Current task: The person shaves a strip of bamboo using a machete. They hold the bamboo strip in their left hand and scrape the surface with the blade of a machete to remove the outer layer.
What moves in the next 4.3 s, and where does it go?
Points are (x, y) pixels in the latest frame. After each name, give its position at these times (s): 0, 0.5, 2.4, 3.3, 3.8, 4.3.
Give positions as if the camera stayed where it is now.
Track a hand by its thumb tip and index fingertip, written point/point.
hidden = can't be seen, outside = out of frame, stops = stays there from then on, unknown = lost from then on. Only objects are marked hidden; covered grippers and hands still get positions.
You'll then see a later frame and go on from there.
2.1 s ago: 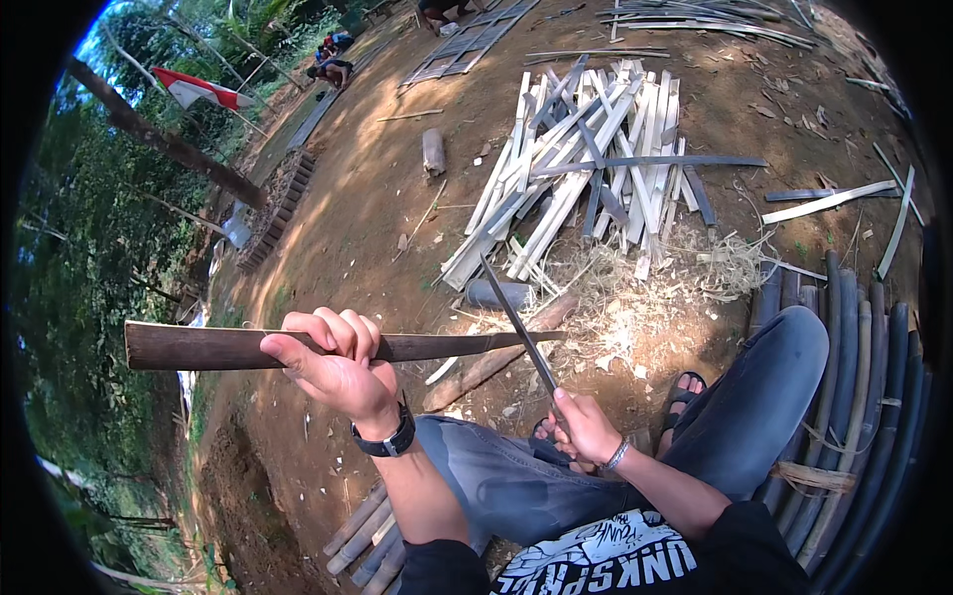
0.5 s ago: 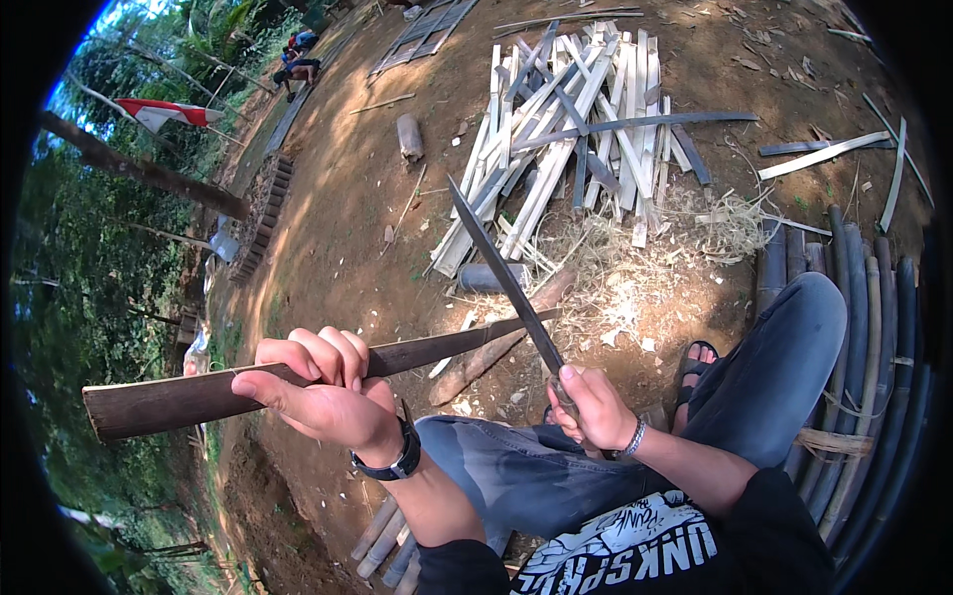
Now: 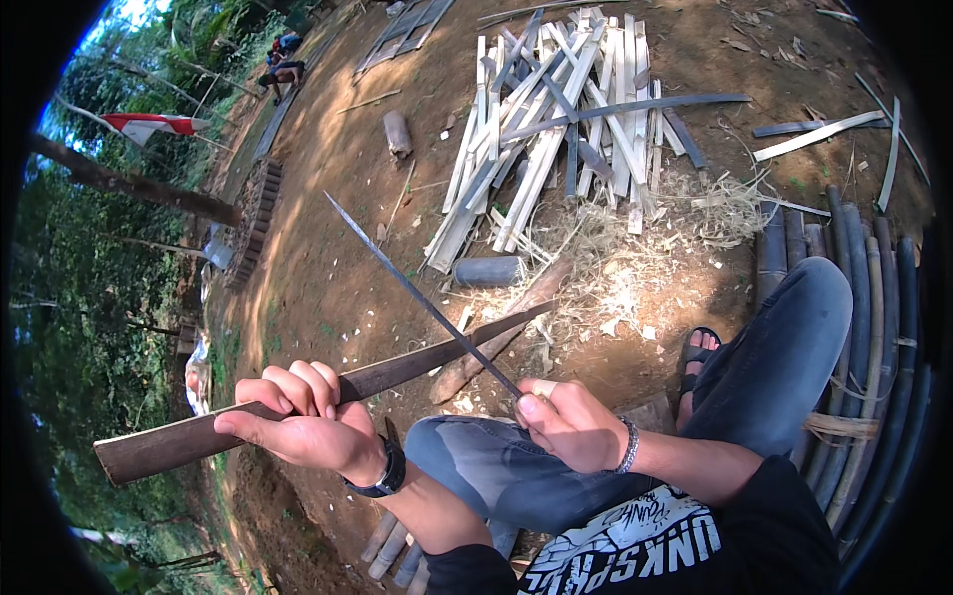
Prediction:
dark bamboo strip: (366, 375) (357, 378) (382, 370) (396, 358) (398, 367) (395, 352)
machete: (451, 329) (474, 295) (478, 334) (530, 312) (550, 317) (492, 331)
right hand: (523, 397)/(536, 425) (537, 377)/(552, 417) (528, 367)/(549, 400) (554, 347)/(570, 376) (560, 344)/(573, 374) (534, 356)/(547, 382)

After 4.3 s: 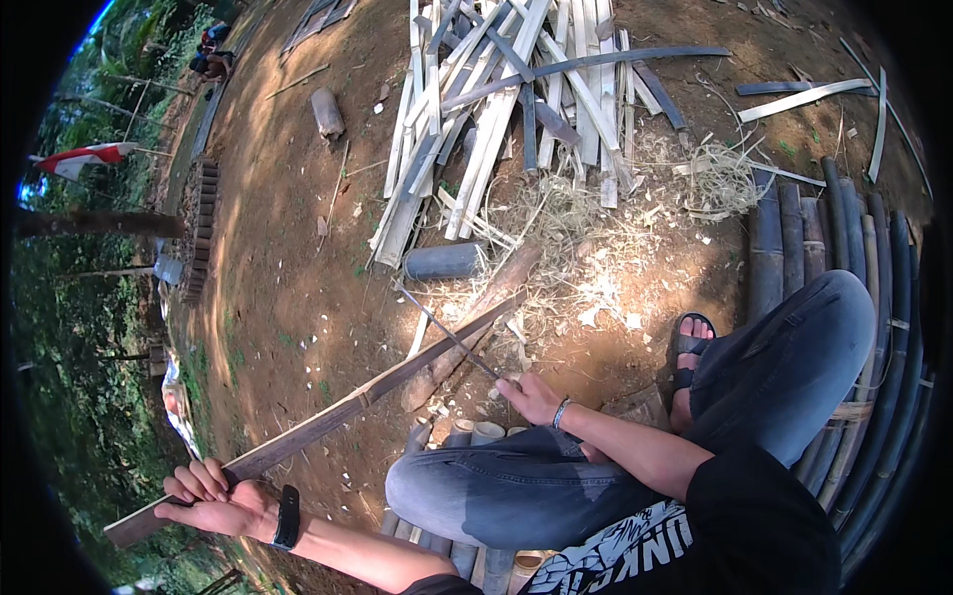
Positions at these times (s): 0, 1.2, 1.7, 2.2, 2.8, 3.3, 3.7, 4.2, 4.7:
dark bamboo strip: (345, 409) (338, 418) (342, 411) (343, 411) (323, 434) (311, 429) (319, 444) (352, 478) (363, 422)
machete: (456, 341) (407, 367) (481, 318) (462, 322) (451, 330) (495, 312) (503, 321) (524, 324) (544, 328)
left hand: (158, 506)/(193, 496) (152, 520)/(188, 502) (158, 509)/(191, 496) (165, 507)/(196, 495) (166, 524)/(197, 512) (168, 509)/(199, 494) (181, 527)/(211, 512) (168, 568)/(213, 546) (166, 525)/(203, 509)
right hand: (507, 367)/(524, 390) (471, 393)/(505, 420) (515, 348)/(535, 382) (506, 350)/(533, 374) (496, 357)/(518, 387) (534, 342)/(547, 370) (536, 352)/(554, 377) (561, 361)/(585, 393) (571, 361)/(586, 397)

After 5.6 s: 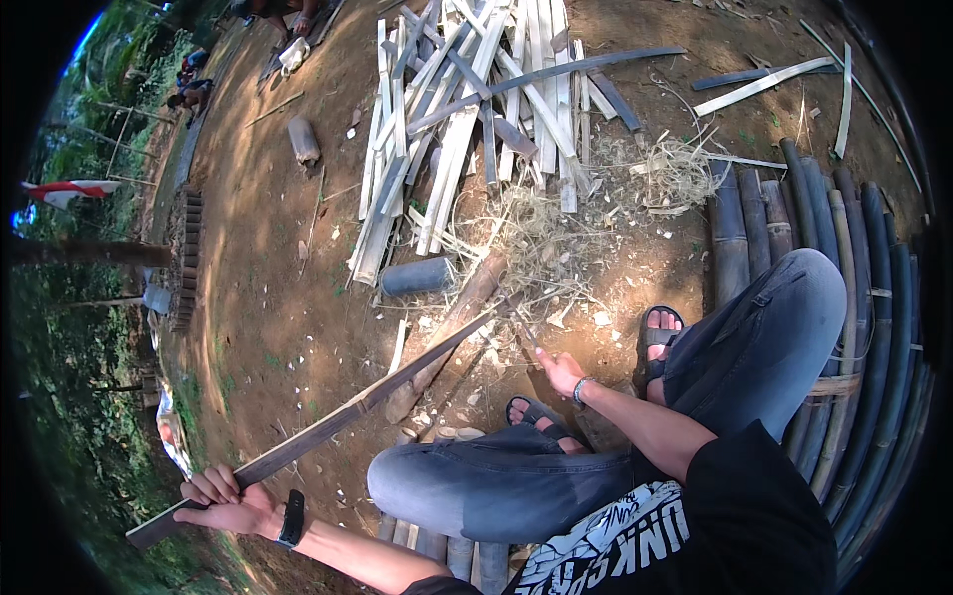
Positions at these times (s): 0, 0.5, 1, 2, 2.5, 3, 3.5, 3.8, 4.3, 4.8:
dark bamboo strip: (345, 415) (345, 414) (342, 416) (342, 416) (334, 422) (332, 418) (335, 406) (334, 404) (322, 432) (314, 454)
machete: (518, 320) (487, 339) (529, 323) (478, 350) (471, 340) (513, 335) (512, 326) (519, 325) (363, 390) (384, 394)
left hand: (176, 514)/(206, 501) (179, 512)/(207, 501) (187, 509)/(215, 500) (176, 511)/(207, 498) (174, 510)/(205, 497) (171, 498)/(200, 487) (181, 487)/(204, 475) (175, 484)/(202, 473) (170, 524)/(203, 505) (177, 546)/(209, 521)
right hand: (535, 355)/(553, 389) (527, 366)/(550, 395) (540, 353)/(557, 386) (513, 382)/(536, 415) (508, 371)/(530, 401) (523, 363)/(538, 394) (528, 359)/(545, 386) (532, 357)/(552, 388) (429, 417)/(473, 440) (446, 431)/(473, 443)

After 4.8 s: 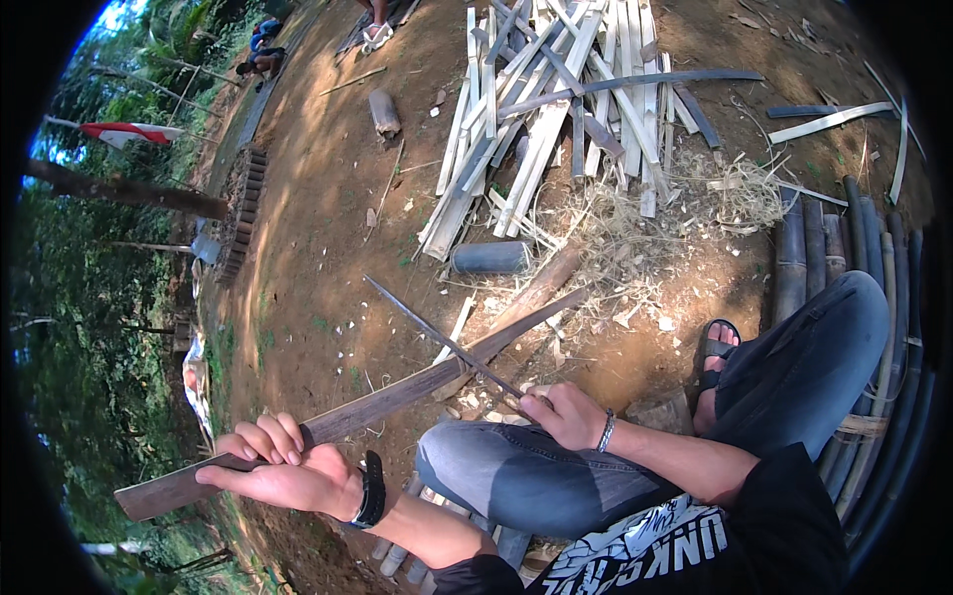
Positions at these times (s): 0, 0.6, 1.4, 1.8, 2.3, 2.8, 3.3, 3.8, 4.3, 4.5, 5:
dark bamboo strip: (390, 397) (390, 417) (399, 438) (407, 455) (422, 447) (349, 429) (304, 283) (297, 404) (414, 446) (420, 448) (443, 404)
machete: (462, 353) (452, 360) (500, 344) (495, 357) (543, 324) (575, 304) (609, 271) (551, 294) (551, 338) (532, 358) (560, 329)
left hand: (199, 477)/(247, 454) (205, 503)/(261, 477) (235, 548)/(294, 516) (246, 564)/(302, 529) (245, 566)/(311, 527) (192, 475)/(271, 438) (160, 237)/(237, 221) (170, 399)/(267, 365) (243, 551)/(303, 511) (258, 563)/(310, 527) (284, 533)/(335, 491)
right hand: (521, 398)/(540, 417) (523, 408)/(545, 428) (557, 404)/(578, 430) (548, 421)/(568, 440) (581, 391)/(594, 421) (608, 364)/(633, 360) (648, 333)/(664, 318) (619, 358)/(615, 372) (609, 396)/(615, 384) (593, 408)/(600, 393) (620, 386)/(639, 386)

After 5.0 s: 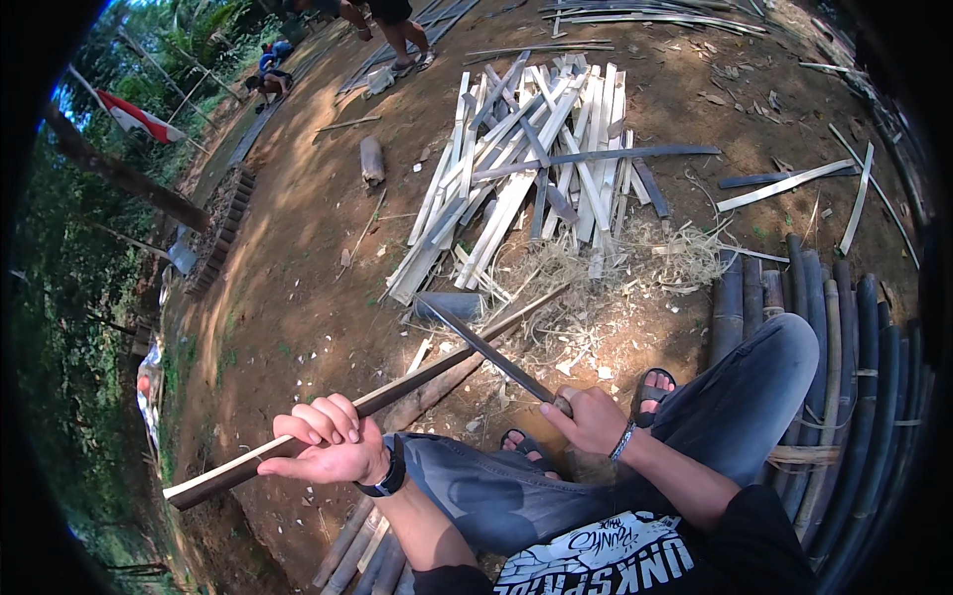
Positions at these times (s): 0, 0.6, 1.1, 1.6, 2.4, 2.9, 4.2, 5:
dark bamboo strip: (396, 390) (413, 389) (427, 385) (425, 376) (424, 377) (421, 377) (431, 357) (436, 334)
machete: (499, 360) (506, 356) (524, 330) (490, 345) (501, 336) (472, 343) (538, 310) (530, 317)
left hand: (246, 483)/(298, 451) (265, 476)/(332, 439) (261, 484)/(327, 451) (261, 472)/(323, 442) (257, 469)/(318, 442) (254, 466)/(314, 439) (239, 440)/(299, 420) (220, 405)/(272, 385)
right hand: (548, 409)/(568, 414) (551, 403)/(563, 422) (552, 378)/(550, 414) (539, 388)/(550, 420) (533, 386)/(554, 413) (527, 382)/(552, 420) (554, 346)/(567, 383) (555, 347)/(570, 379)

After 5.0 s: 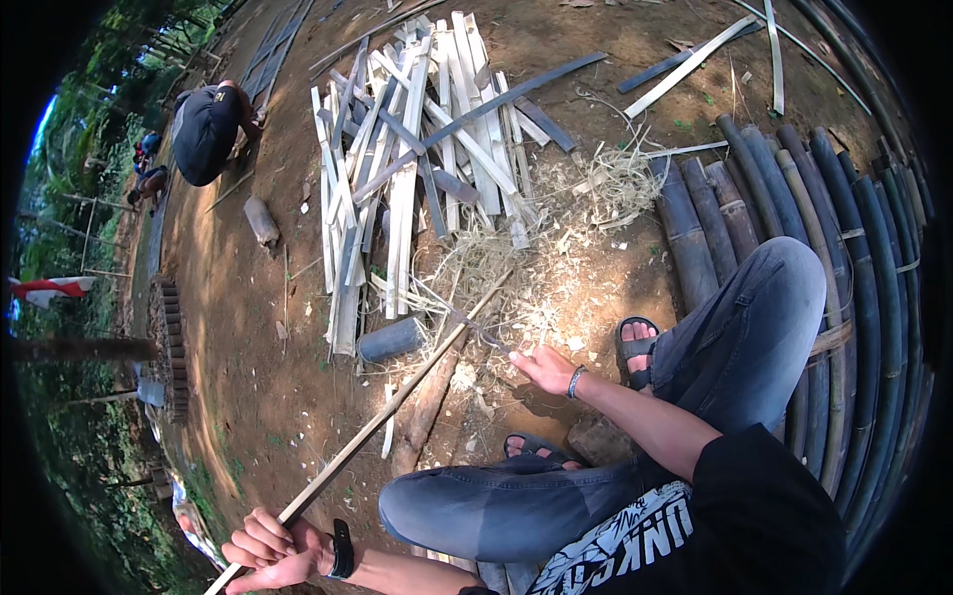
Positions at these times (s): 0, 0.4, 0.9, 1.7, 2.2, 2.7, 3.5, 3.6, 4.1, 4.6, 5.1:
dark bamboo strip: (372, 427) (377, 418) (360, 427) (364, 465) (365, 472) (376, 454) (382, 430) (383, 428) (387, 414) (385, 400) (381, 389)
machete: (474, 327) (469, 327) (387, 377) (433, 388) (464, 350) (444, 358) (470, 323) (504, 290) (484, 300) (491, 307) (515, 283)
left hand: (232, 594)/(256, 560) (227, 587)/(232, 539) (214, 584)/(253, 557) outside/(284, 580) stops
right hand: (513, 350)/(544, 372) (510, 349)/(543, 370) (460, 408)/(502, 429) (488, 425)/(526, 442) (499, 401)/(531, 434) (502, 388)/(535, 415) (508, 354)/(540, 381) (517, 329)/(542, 362) (513, 332)/(530, 368) (520, 328)/(534, 356) (533, 314)/(543, 341)

